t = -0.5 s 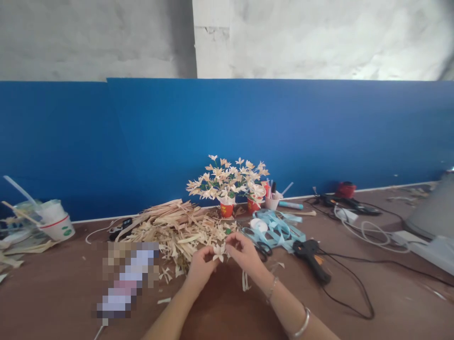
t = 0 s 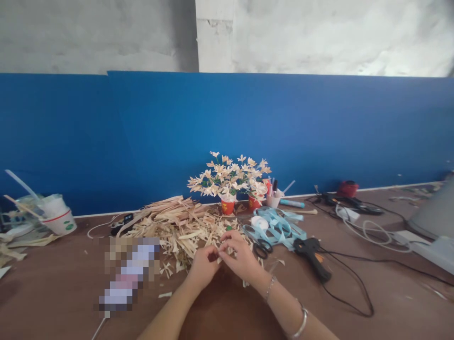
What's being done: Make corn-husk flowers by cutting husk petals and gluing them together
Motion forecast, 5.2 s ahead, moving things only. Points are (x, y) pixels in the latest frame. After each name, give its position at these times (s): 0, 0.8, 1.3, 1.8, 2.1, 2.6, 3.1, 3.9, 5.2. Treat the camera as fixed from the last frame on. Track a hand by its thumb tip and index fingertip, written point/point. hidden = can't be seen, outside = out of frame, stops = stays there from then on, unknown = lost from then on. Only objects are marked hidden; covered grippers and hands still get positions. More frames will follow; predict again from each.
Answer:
left hand: (223, 258)/(218, 263) (222, 256)/(220, 258) (222, 254)/(220, 256) (223, 258)/(220, 262) (222, 258)/(220, 261) (221, 255)/(220, 255) (223, 253)/(220, 257) (201, 235)/(207, 236) (206, 248)/(212, 239)
right hand: (222, 252)/(220, 255) (226, 245)/(228, 252) (225, 244)/(226, 250) (225, 247)/(227, 252) (226, 245)/(227, 251) (230, 242)/(231, 248) (231, 245)/(228, 247) (248, 242)/(243, 244) (220, 245)/(218, 247)

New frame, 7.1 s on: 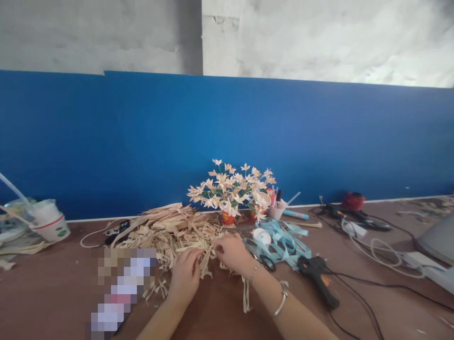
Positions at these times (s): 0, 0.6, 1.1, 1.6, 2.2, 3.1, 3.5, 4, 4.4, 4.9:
black-handled scissors: (262, 259) (262, 259) (262, 259) (259, 262) (263, 253) (274, 265) (228, 258) (219, 257) (222, 250) (212, 284)
corn-husk strip: hidden hidden hidden hidden hidden (200, 238) (191, 246) (191, 263) (190, 261) (185, 260)
left hand: (195, 262)/(204, 253) (197, 261)/(205, 255) (198, 258)/(202, 252) (191, 249)/(196, 244) (179, 246)/(184, 247) (192, 253)/(199, 247) (204, 253)/(202, 255) (209, 265)/(208, 264) (202, 255)/(202, 258) unknown
right hand: (218, 252)/(215, 254) (241, 244)/(241, 249) (265, 244)/(257, 240) (268, 261)/(259, 255) (270, 260)/(263, 251) (274, 271)/(267, 264) (220, 270)/(222, 251) (210, 262)/(215, 249) (211, 255)/(217, 246) (201, 296)/(208, 284)

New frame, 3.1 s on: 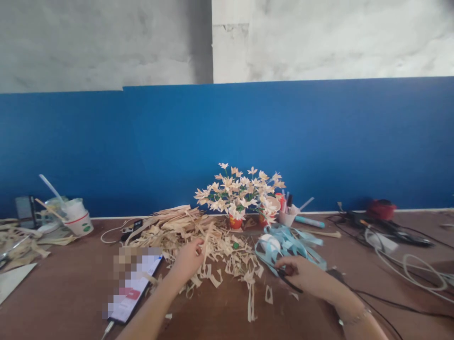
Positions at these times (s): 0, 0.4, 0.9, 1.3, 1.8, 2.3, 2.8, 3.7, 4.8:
black-handled scissors: (281, 274) (229, 262) (220, 260) (222, 253) (213, 287) (205, 283) (209, 281) (220, 260) (212, 288)
corn-husk strip: (206, 241) (196, 248) (196, 265) (195, 263) (190, 262) (185, 261) (188, 261) (203, 268) (192, 260)
left hand: (198, 255)/(205, 249) (209, 256)/(207, 258) (213, 268)/(212, 267) (207, 258)/(207, 261) unknown
right hand: (283, 281)/(275, 274) (224, 274)/(227, 256) (214, 265)/(220, 253) (216, 259)/(222, 250) (205, 299)/(212, 288) (195, 286)/(203, 285) (196, 280)/(206, 283) (211, 270)/(217, 263) (207, 293)/(212, 297)

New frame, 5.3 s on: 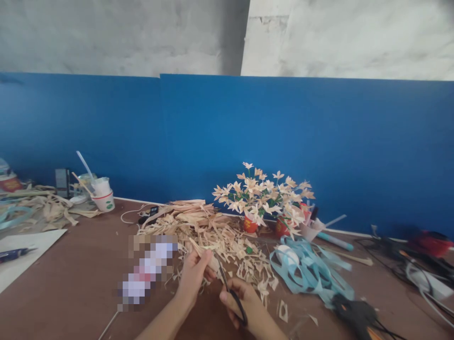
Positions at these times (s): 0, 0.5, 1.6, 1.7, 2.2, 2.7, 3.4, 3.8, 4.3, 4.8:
black-handled scissors: (230, 292) (232, 292) (237, 302) (237, 302) (238, 303) (236, 303) (237, 303) (238, 304) (238, 302) (238, 299)
corn-husk strip: (206, 256) (207, 260) (209, 266) (209, 267) (204, 261) stops
left hand: (213, 249)/(211, 258) (211, 247)/(209, 258) (217, 256)/(212, 265) (217, 257)/(213, 266) (211, 251)/(209, 257) (214, 252)/(212, 255) (214, 255)/(212, 256) (214, 253)/(212, 257) (209, 249)/(206, 260) (208, 248)/(202, 266)
right hand: (220, 293)/(224, 297) (223, 296)/(227, 300) (228, 319)/(236, 315) (228, 318)/(236, 314) (229, 318)/(234, 315) (230, 319)/(233, 316) (230, 319)/(234, 315) (229, 321)/(236, 317) (228, 316)/(234, 312) (227, 309)/(232, 306)

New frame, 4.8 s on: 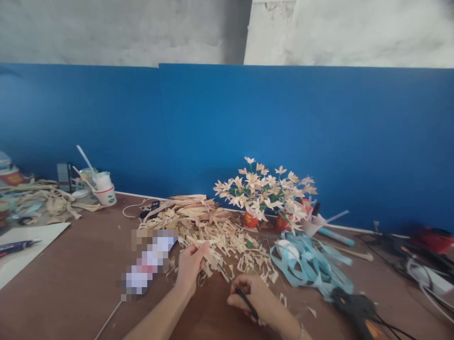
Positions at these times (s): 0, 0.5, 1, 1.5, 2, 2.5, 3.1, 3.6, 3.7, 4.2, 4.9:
black-handled scissors: (238, 291) (236, 290) (233, 290) (241, 288) (239, 292) (242, 295) (251, 301) (242, 302) (243, 302) (243, 301) (246, 275)
corn-husk strip: (206, 254) (207, 254) (207, 255) (202, 253) (208, 258) (210, 260) (213, 265) (215, 268) (215, 269) (215, 270) (216, 262)
left hand: (208, 242)/(202, 259) (208, 242)/(202, 260) (209, 244)/(206, 259) (207, 240)/(202, 255) (216, 248)/(211, 259) (218, 250)/(211, 261) (218, 254)/(214, 264) (218, 254)/(210, 267) (220, 257)/(210, 271) (218, 258)/(210, 270) (221, 250)/(219, 257)
right hand: (227, 300)/(232, 297) (224, 301)/(230, 296) (220, 298)/(228, 294) (235, 303)/(238, 299) (232, 305)/(236, 303) (236, 309)/(239, 305) (249, 308)/(258, 313) (234, 313)/(239, 312) (237, 315)/(243, 316) (239, 313)/(246, 317) (236, 281)/(237, 266)

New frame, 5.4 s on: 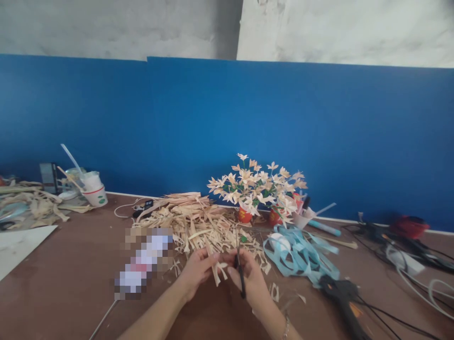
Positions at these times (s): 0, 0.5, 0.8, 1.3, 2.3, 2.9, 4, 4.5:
black-handled scissors: (240, 268) (231, 279) (234, 272) (240, 263) (227, 276) (227, 273) (228, 275) (232, 282)
corn-husk strip: (216, 266) (212, 262) (209, 257) (218, 259) (196, 240) (201, 244) (200, 248) (201, 251)
left hand: (221, 253)/(221, 260) (215, 247)/(213, 257) (215, 245)/(213, 252) (222, 260)/(221, 257) (203, 237)/(202, 241) (206, 239)/(203, 245) (207, 240)/(202, 249) (208, 247)/(205, 255)
right hand: (227, 270)/(230, 259) (230, 278)/(226, 267) (225, 272)/(227, 264) (225, 263)/(234, 256) (213, 278)/(218, 278) (215, 276)/(219, 280) (218, 283)/(222, 289) (222, 292)/(227, 295)

